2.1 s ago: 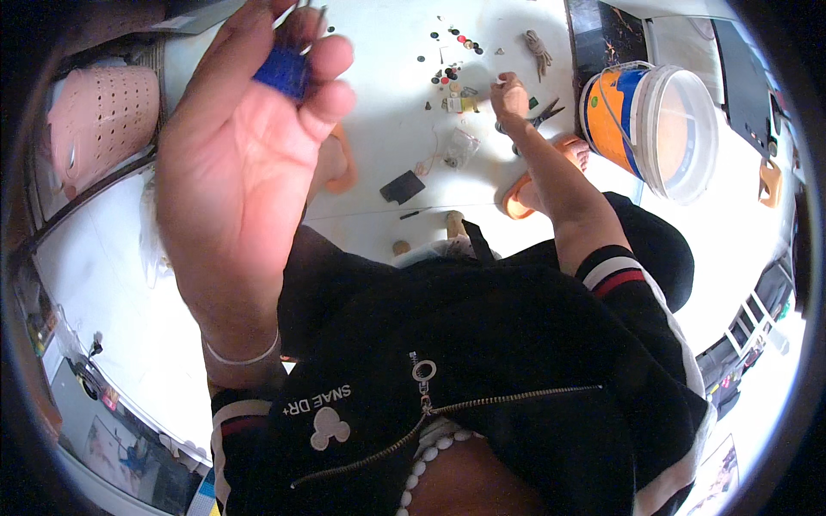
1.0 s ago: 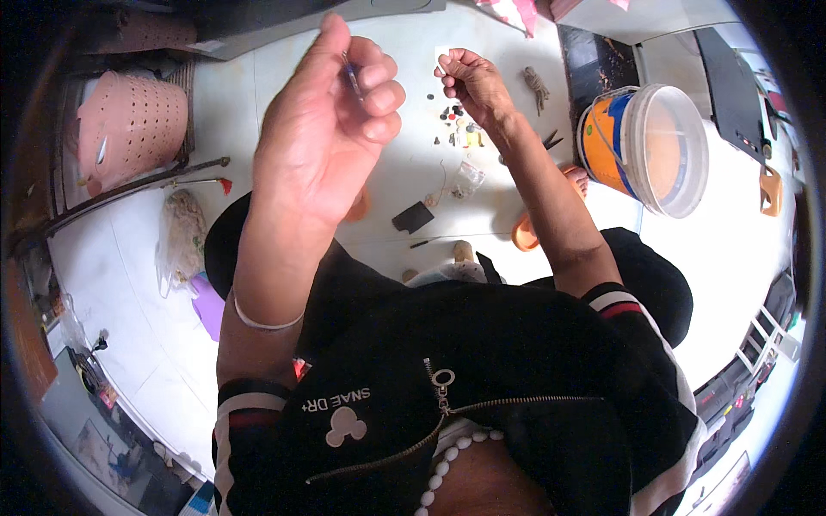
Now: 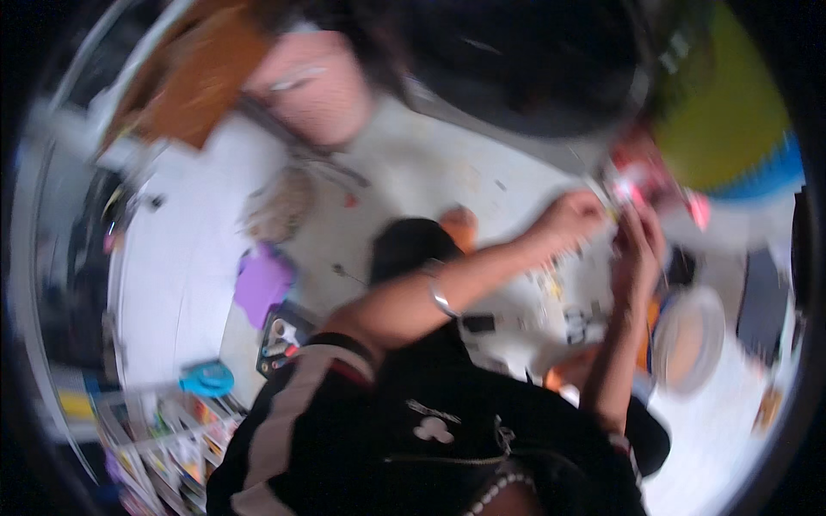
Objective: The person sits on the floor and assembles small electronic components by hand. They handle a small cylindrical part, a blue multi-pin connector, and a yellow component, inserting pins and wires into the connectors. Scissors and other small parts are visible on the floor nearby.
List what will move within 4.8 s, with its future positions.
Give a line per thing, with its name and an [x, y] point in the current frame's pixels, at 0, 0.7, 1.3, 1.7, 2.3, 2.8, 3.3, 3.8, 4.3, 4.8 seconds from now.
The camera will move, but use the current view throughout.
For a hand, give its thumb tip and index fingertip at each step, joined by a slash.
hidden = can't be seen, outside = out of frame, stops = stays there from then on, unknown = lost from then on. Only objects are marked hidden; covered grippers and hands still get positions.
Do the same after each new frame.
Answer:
small white printed packet: [625, 191] outside [167, 57] hidden hidden hidden hidden hidden hidden hidden
yellow packet in clear sleeve: [554, 288] [554, 288] [554, 288] [554, 288] [554, 288] [554, 288] [554, 288] [550, 281] [548, 274] [563, 259]
left hand: [606, 213]/[604, 217] [583, 162]/[592, 173] [592, 175]/[595, 177] [605, 177]/[608, 178] [570, 111]/[577, 117] [570, 134]/[574, 131] [583, 158]/[588, 160] [581, 154]/[589, 159] [569, 156]/[575, 157] [580, 151]/[585, 158]
right hand: [629, 206]/[623, 204] outside [160, 52]/[170, 40] [163, 77]/[167, 66] unknown

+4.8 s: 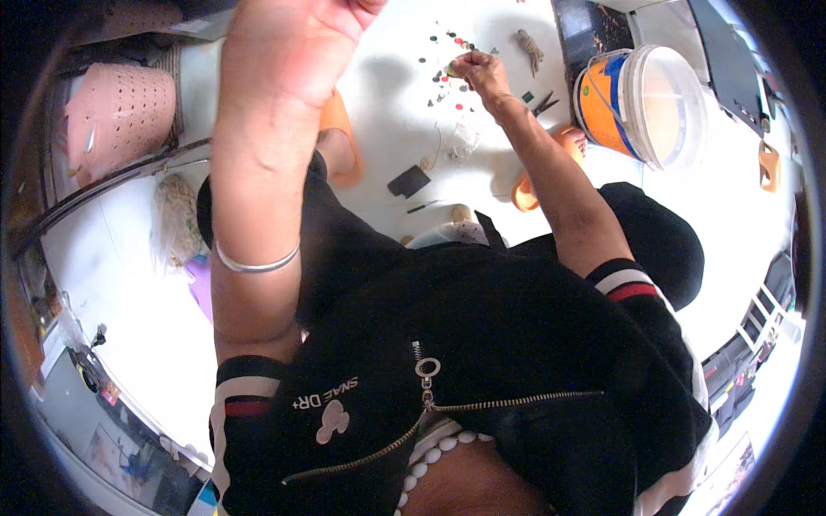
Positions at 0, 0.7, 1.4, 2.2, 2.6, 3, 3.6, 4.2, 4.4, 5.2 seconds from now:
yellow packet in clear sleeve: [453, 70] outside outside outside outside outside outside outside [664, 1] outside
right hand: [453, 65]/[456, 65] outside outside outside [607, 2]/[616, 5] [606, 13]/[626, 8] [606, 4]/outside [608, 7]/outside [602, 10]/[608, 3] outside

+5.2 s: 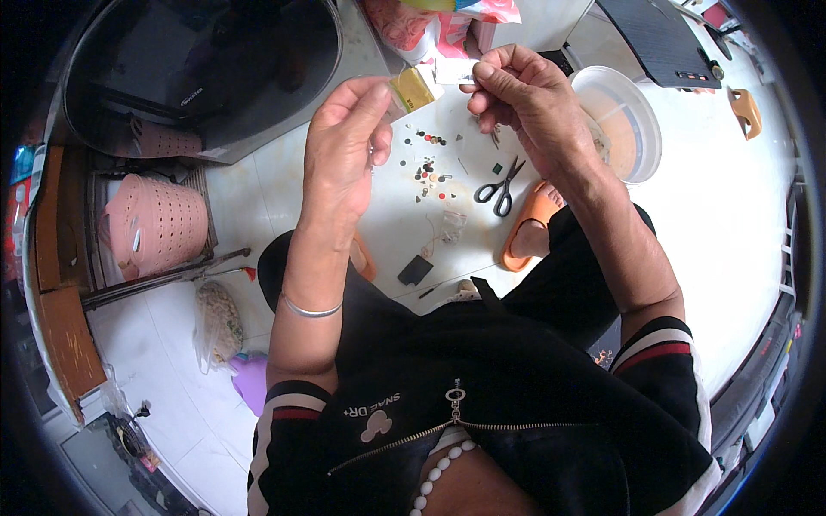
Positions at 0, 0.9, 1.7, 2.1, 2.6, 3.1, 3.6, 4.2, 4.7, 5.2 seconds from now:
yellow packet in clear sleeve: [410, 92] [437, 159] [406, 182] [408, 180] [403, 176] [395, 182] [395, 180] [397, 184] [413, 193] [420, 173]
silver foil wrapper: [456, 71] [430, 89] [443, 112] [439, 111] [441, 112] [447, 115] [447, 120] [452, 123] [457, 129] [432, 94]
left hand: [381, 80]/[390, 89] [420, 98]/[417, 85] [428, 123]/[434, 118] [427, 123]/[432, 117] [422, 126]/[427, 118] [427, 132]/[432, 125] [429, 134]/[433, 135] [432, 138]/[439, 135] [447, 148]/[449, 148] [433, 124]/[438, 127]
right hand: [482, 65]/[478, 72] [451, 100]/[460, 94] [464, 92]/[449, 91] [457, 106]/[447, 90] [470, 100]/[448, 94] [487, 93]/[464, 92] [475, 103]/[457, 100] [469, 108]/[460, 92] [474, 82]/[470, 83] [444, 133]/[454, 105]

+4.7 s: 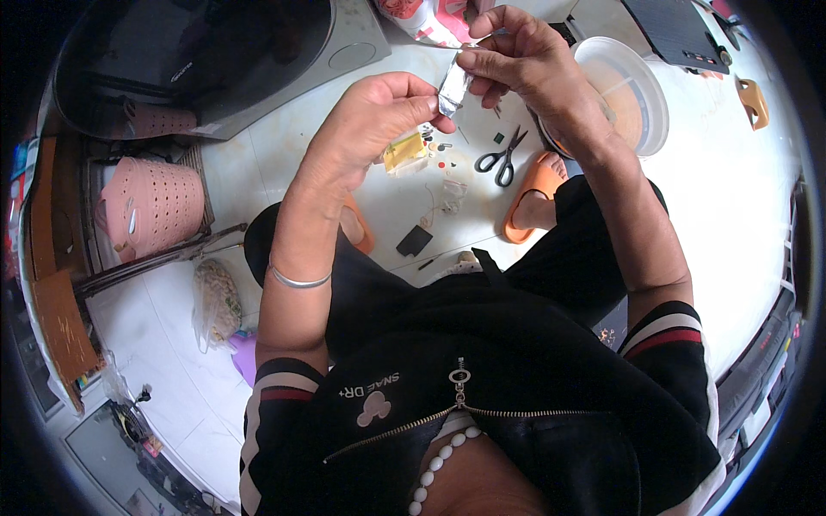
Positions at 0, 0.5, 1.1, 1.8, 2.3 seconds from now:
yellow packet in clear sleeve: [407, 152] [415, 131] [407, 122] [424, 123] [404, 118]
silver foil wrapper: [453, 85] [426, 49] [422, 53] [440, 58] [434, 49]
left hand: [443, 105]/[445, 105] [427, 81]/[434, 84] [428, 65]/[435, 74] [435, 63]/[434, 53] [409, 51]/[427, 63]
right hand: [470, 36]/[467, 39] [439, 87]/[450, 61] [458, 66]/[461, 62] [471, 46]/[472, 40] [473, 46]/[463, 38]

